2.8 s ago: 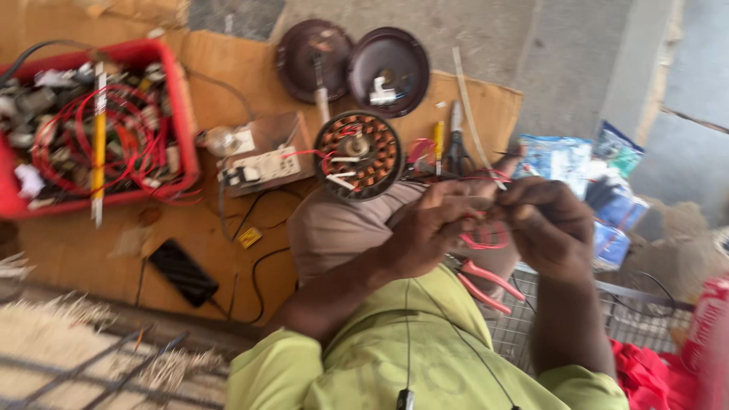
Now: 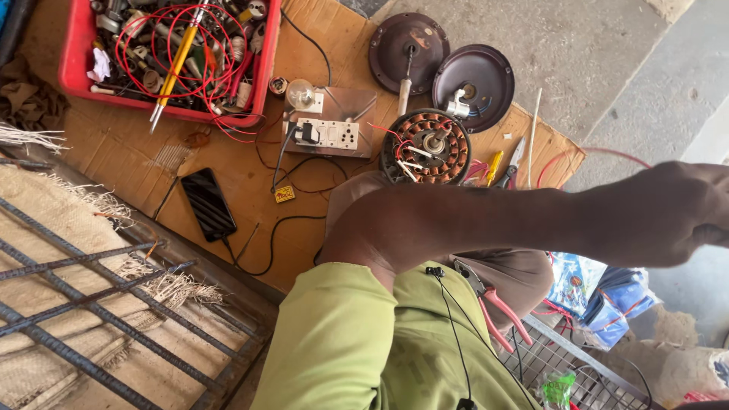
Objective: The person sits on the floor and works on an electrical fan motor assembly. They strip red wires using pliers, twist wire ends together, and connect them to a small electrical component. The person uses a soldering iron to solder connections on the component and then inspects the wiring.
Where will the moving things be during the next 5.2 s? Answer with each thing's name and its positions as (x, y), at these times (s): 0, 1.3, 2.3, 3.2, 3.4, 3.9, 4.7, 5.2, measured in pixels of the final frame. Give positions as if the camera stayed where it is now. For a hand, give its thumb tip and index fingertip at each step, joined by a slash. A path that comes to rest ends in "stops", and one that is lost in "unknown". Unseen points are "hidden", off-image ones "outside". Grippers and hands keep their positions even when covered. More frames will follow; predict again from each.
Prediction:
short red insulated wire: (581, 151) (586, 260) (565, 257) (577, 259) (580, 259) (618, 267) (585, 259) (602, 256)
left hand: outside (643, 227)/(639, 227) (616, 228)/(612, 227) (596, 224)/(602, 219) (602, 226)/(597, 217) (632, 234)/(634, 227) (633, 235)/(626, 220) (623, 241)/(616, 226)

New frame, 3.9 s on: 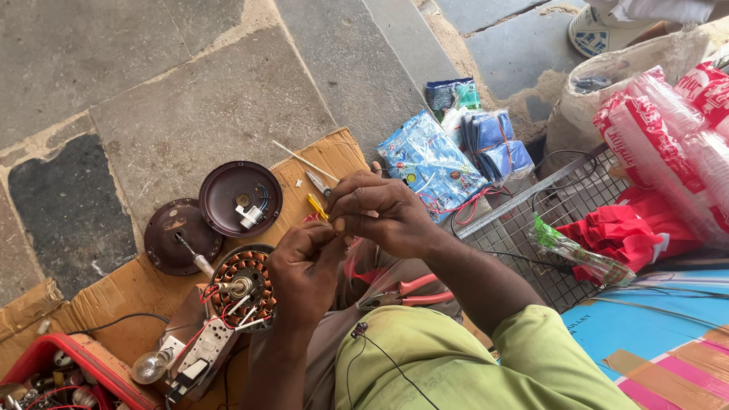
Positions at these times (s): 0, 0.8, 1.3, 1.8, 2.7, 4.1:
short red insulated wire: (358, 269) (340, 296) (345, 278) (342, 296) (318, 242) outside
black-handled scissors: (321, 187) (321, 187) (321, 187) (321, 187) (321, 187) (340, 191)
left hand: (344, 237)/(338, 233) (349, 231)/(338, 228) (354, 236)/(340, 238) (348, 239)/(348, 230) (318, 220)/(314, 210) outside
right hand: (338, 228)/(334, 223) (340, 228)/(339, 219) (346, 226)/(345, 217) (350, 220)/(349, 212) (376, 168)/(371, 164) (348, 218)/(366, 199)

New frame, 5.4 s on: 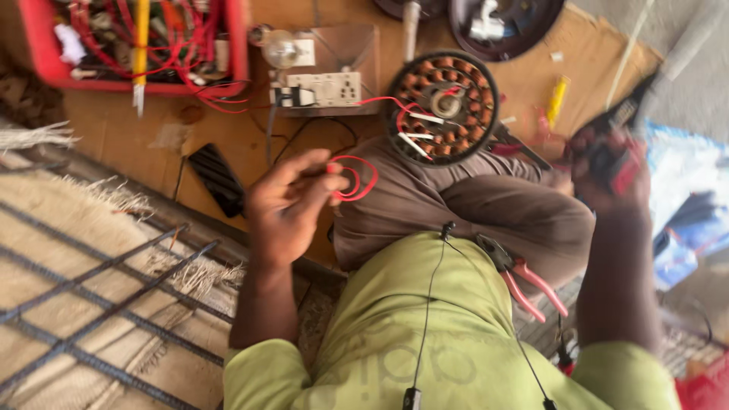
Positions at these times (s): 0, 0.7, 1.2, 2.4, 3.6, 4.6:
short red insulated wire: (354, 179) (372, 196) (376, 222) (390, 256) hidden (98, 155)
black-handled scissors: (640, 102) (679, 227) (487, 226) (446, 234) (590, 122) (557, 127)
left hand: (329, 178)/(323, 155) (351, 187)/(360, 171) (359, 198)/(371, 177) (388, 231)/(404, 205) unknown
right hand: (610, 134)/(601, 132) (632, 233)/(640, 196) (499, 261)/(492, 242) (467, 279)/(465, 255) (566, 136)/(562, 139) (554, 129)/(548, 136)

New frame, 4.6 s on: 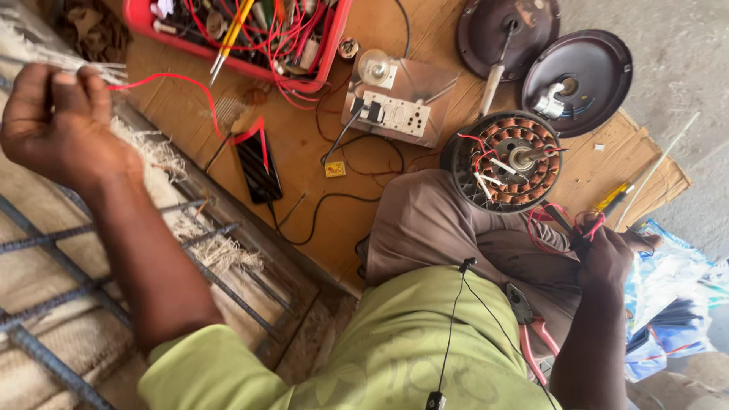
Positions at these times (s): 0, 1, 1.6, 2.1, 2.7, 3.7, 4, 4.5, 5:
short red insulated wire: (205, 93) (202, 68) stops
black-handled scissors: (599, 216) (616, 181) stops
copper-wound fan stator with shaft: (511, 162) (511, 162) (511, 162) (511, 162) (511, 162) (512, 155) (508, 158) (512, 204) (504, 189)
left hand: (60, 79)/(43, 68) (373, 202)/(379, 189) (461, 287)/(467, 285) (463, 284)/(469, 281) (461, 241)/(468, 227) (429, 227)/(432, 222) (422, 224)/(426, 220) (417, 227)/(422, 221) (503, 219)/(511, 210)
right hand: (595, 217)/(585, 222) (592, 208)/(601, 206) (501, 281)/(493, 260) (497, 272)/(490, 267) (490, 258)/(487, 256) (509, 178)/(543, 147) (510, 165)/(527, 145) (534, 157)/(533, 158) (511, 140)/(509, 149)

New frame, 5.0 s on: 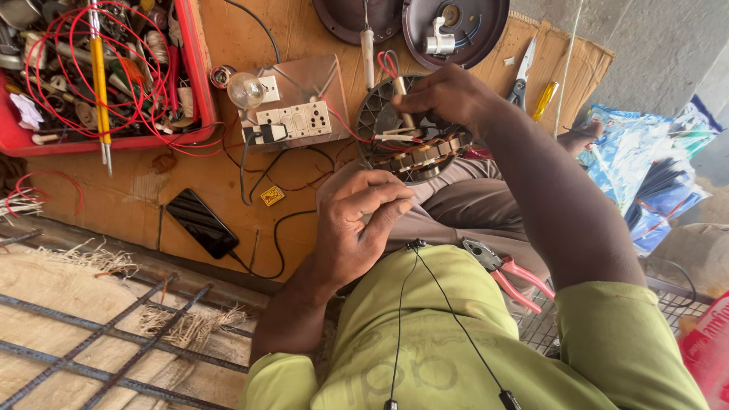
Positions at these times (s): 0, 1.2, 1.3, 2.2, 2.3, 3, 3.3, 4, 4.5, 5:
copper-wound fan stator with shaft: (419, 148) (421, 120) (421, 118) (424, 128) (423, 128) (427, 116) (439, 117) (437, 137) (435, 120) (428, 126)
left hand: (406, 201)/(407, 192) (402, 138)/(404, 130) (401, 134)/(402, 129) (407, 128)/(410, 123) (406, 127)/(409, 122) (422, 113)/(420, 109) (427, 108)/(425, 102) (432, 151)/(429, 140) (432, 136)/(430, 125) (438, 149)/(437, 137)
right hand: (396, 103)/(403, 109) (426, 67)/(420, 76) (462, 59)/(451, 61) (421, 131)/(429, 111) (424, 126)/(429, 113) (433, 134)/(439, 126) (434, 146)/(450, 133) (402, 169)/(474, 102) (401, 146)/(470, 79) (399, 154)/(466, 92)

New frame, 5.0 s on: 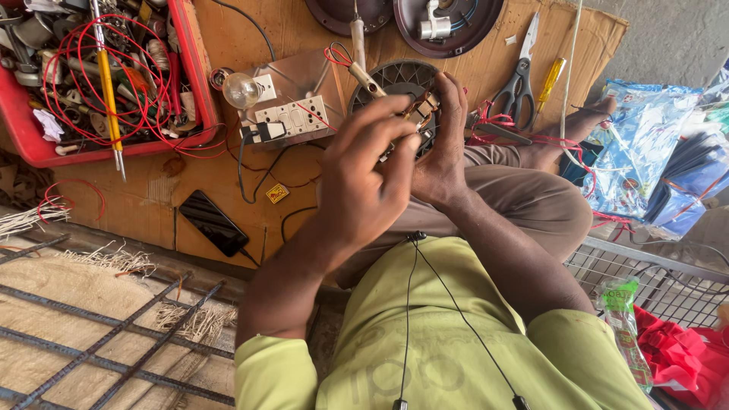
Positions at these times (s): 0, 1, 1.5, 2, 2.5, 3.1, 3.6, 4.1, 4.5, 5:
copper-wound fan stator with shaft: (416, 116) (431, 106) (434, 106) (438, 106) (436, 107) stops
left hand: (408, 138)/(405, 125) (418, 124)/(420, 117) (422, 123)/(424, 119) (423, 126)/(429, 120) (419, 129)/(431, 122) (417, 129)/(426, 124) stops
right hand: (385, 145)/(444, 78) (424, 139)/(439, 120) (423, 137)/(432, 121) (424, 133)/(436, 124) (432, 126)/(432, 131) (451, 140)/(458, 125) (425, 141)/(434, 127) (428, 132)/(435, 130) (434, 127)/(431, 133) (430, 141)/(440, 128)

